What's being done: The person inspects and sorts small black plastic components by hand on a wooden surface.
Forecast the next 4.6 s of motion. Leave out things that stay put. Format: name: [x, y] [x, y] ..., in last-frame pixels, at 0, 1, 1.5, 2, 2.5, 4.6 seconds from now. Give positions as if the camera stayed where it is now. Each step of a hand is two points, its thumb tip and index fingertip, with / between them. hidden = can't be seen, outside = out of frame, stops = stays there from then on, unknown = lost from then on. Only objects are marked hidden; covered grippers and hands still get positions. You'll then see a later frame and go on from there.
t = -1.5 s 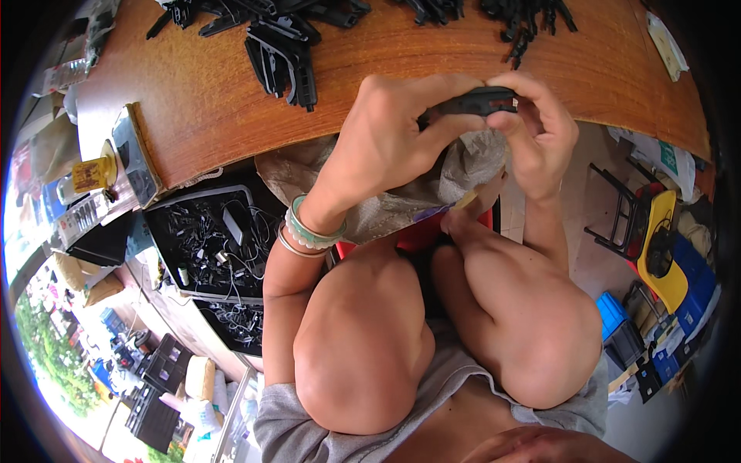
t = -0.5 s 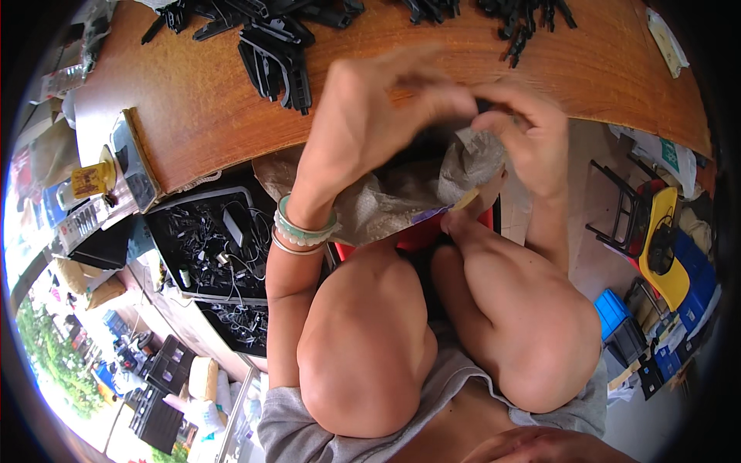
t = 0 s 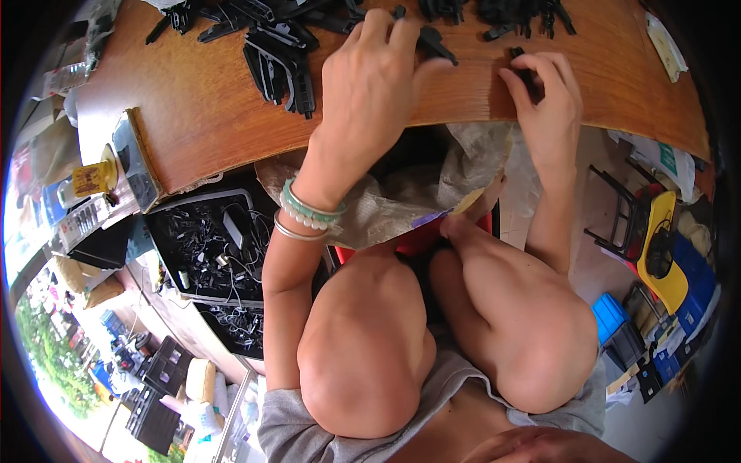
long black plastic clip body: [396, 15] [417, 65] [482, 104] [475, 120] hidden hidden
small black plastic lever: [524, 73] [497, 105] [502, 121] [498, 124] hidden hidden
heap of black plastic parts: [524, 14] [524, 14] [524, 14] [524, 14] [524, 14] outside
left hand: [430, 56]/[410, 42] [427, 80]/[416, 63] [472, 138]/[473, 93] [471, 139]/[475, 102] [429, 51]/[437, 35] outside
right hand: [505, 69]/[519, 60] [516, 105]/[518, 89] [491, 118]/[501, 99] [488, 121]/[498, 97] [515, 43]/[509, 25] [454, 140]/[455, 93]

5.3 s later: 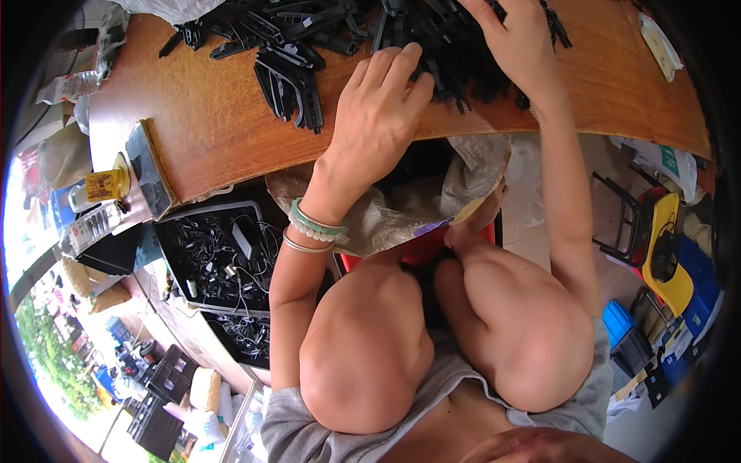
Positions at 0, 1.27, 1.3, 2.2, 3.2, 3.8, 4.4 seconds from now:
heap of black plastic parts: [465, 49] [478, 40] stops
long black plastic clip body: hidden [422, 60] [427, 59] [466, 91] hidden hidden hidden
small black plastic lever: hidden [499, 23] [504, 23] [485, 104] hidden hidden hidden
long black plastic clip body: hidden hidden hidden hidden hidden [382, 36] [437, 106]
small black plastic lever: hidden hidden hidden hidden hidden [469, 67] [462, 116]
left hand: [410, 97]/[421, 75] [409, 51]/[445, 47] [411, 51]/[446, 45] [467, 125]/[454, 79] [380, 21]/[373, 10] outside/[369, 2] [454, 137]/[447, 92]
right hand: outside [534, 22]/outside [538, 22]/outside [495, 93]/[489, 81] [462, 123]/[457, 110] [459, 68]/[454, 53] [473, 122]/[475, 100]

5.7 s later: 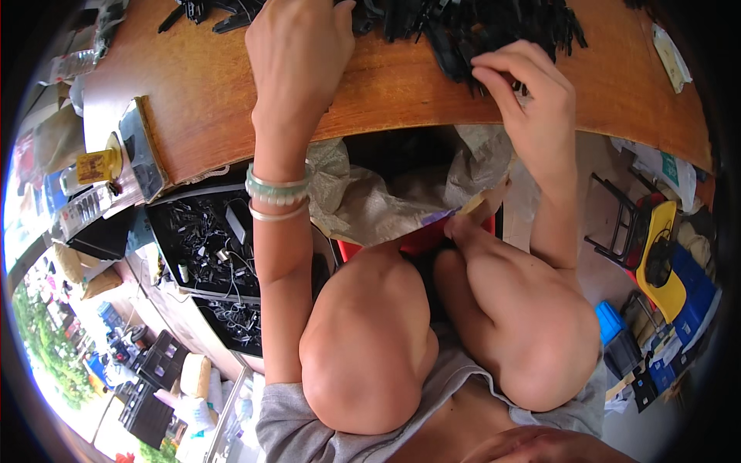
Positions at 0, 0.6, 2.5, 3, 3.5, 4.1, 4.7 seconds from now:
long black plastic clip body: hidden [408, 65] [457, 83] [479, 110] [478, 106] [451, 129] hidden
small black plastic lever: [484, 64] [485, 62] [490, 94] [504, 120] [501, 113] hidden hidden
long black plastic clip body: hidden hidden [433, 53] [433, 53] [433, 53] [433, 53] [423, 65]
left hand: outside [404, 29]/[403, 37] [468, 103]/[463, 74] [470, 132]/[477, 90] [472, 132]/[473, 93] [447, 78]/[438, 56] [431, 64]/[408, 62]
right hand: [471, 78]/[477, 67] [467, 56]/[477, 45] [500, 99]/[499, 76] [482, 126]/[493, 81] [485, 115]/[493, 82] [475, 109]/[477, 91] [496, 60]/[497, 44]

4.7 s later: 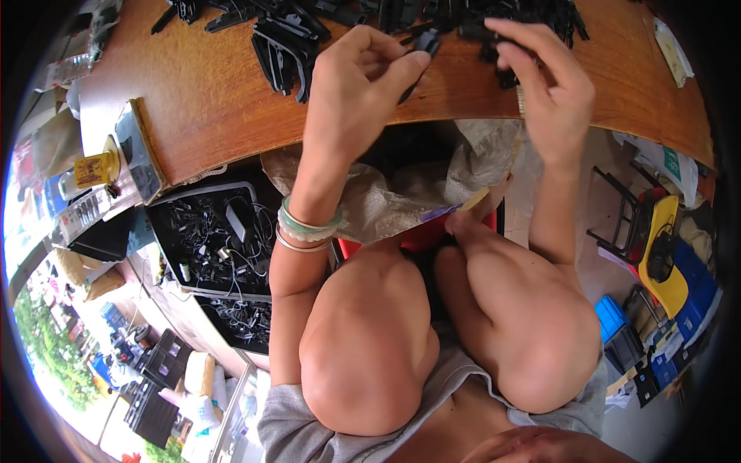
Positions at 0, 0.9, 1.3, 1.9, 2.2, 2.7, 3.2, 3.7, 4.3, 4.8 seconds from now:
long black plastic clip body: [418, 60] [460, 89] [459, 101] [434, 114] hidden hidden hidden hidden hidden hidden
small black plastic lever: [482, 32] [482, 102] [483, 109] [465, 115] hidden hidden hidden hidden hidden hidden
long black plastic clip body: hidden hidden hidden [302, 55] [299, 45] [302, 46] [426, 65] [446, 85] [453, 87] [452, 94]
small black plastic lever: hidden [425, 38] [425, 38] [425, 38] [423, 40] [467, 50] [451, 92] [471, 98] [481, 106] [480, 104]
left hand: [426, 58]/[403, 57] [466, 116]/[465, 64] [458, 123]/[463, 82] [442, 128]/[431, 90] [290, 31]/[266, 43] [287, 26]/[292, 31] [418, 57]/[434, 60] [452, 119]/[446, 64] [446, 117]/[444, 73] [451, 122]/[448, 73]
right hand: [494, 53]/[494, 37] [486, 105]/[492, 87] [476, 112]/[482, 77] [468, 119]/[461, 98] [453, 44]/[444, 37] [460, 56]/[461, 22] [484, 96]/[466, 81] [481, 92]/[484, 69] [475, 107]/[486, 47] [474, 99]/[480, 64]

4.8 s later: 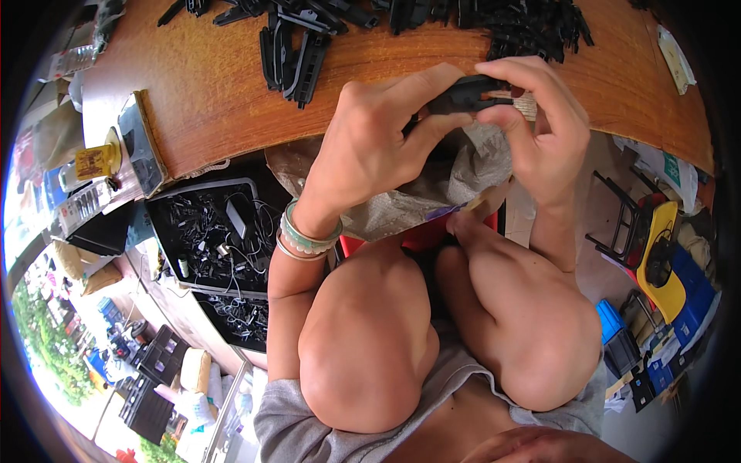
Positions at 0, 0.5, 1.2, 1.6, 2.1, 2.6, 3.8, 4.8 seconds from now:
long black plastic clip body: [311, 71] [311, 71] [322, 51] [447, 71] [461, 84] [473, 89] hidden hidden
small black plastic lever: hidden hidden [553, 91] [509, 114] [489, 101] [504, 102] hidden hidden
long black plastic clip body: hidden hidden hidden [287, 67] [287, 67] [287, 67] [291, 46] [429, 69]
small black plastic lever: hidden hidden hidden hidden hidden hidden [522, 53] [473, 77]
left hand: [459, 121]/[458, 73] [457, 119]/[454, 86] [323, 68]/[317, 62] [407, 71]/[399, 41] [434, 82]/[444, 82] [467, 116]/[465, 77] [295, 56]/[278, 53] [417, 51]/[442, 50]
right hand: [482, 100]/[489, 65] [480, 100]/[482, 75] [552, 103]/[563, 95] [523, 107]/[524, 81] [490, 99]/[489, 86] [493, 93]/[503, 72] [510, 47]/[512, 31] [492, 77]/[486, 41]

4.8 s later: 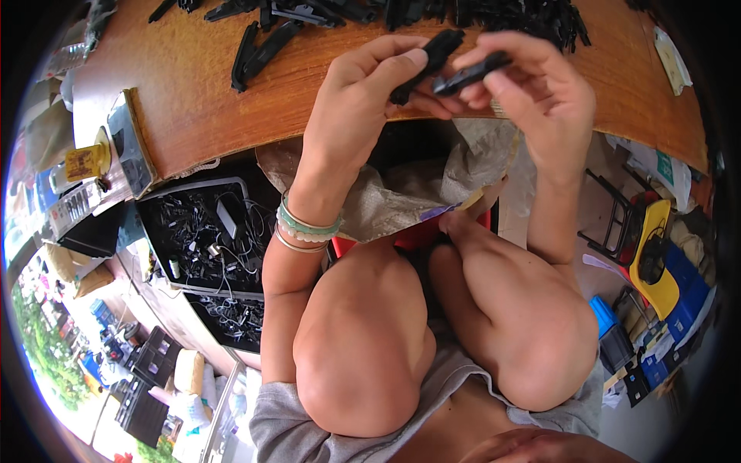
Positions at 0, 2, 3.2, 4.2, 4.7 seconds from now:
long black plastic clip body: [271, 46] [294, 36] [468, 91] [466, 100] hidden
small black plastic lever: hidden [552, 44] [492, 107] [494, 107] hidden
left hand: [414, 47]/[439, 47] [296, 45]/[283, 37] [460, 115]/[462, 70] [466, 121]/[459, 88] [299, 33]/[313, 17]
right hand: [491, 75]/[486, 38] [538, 44]/[547, 36] [488, 91]/[501, 56] [481, 108]/[486, 80] [523, 22]/[523, 5]

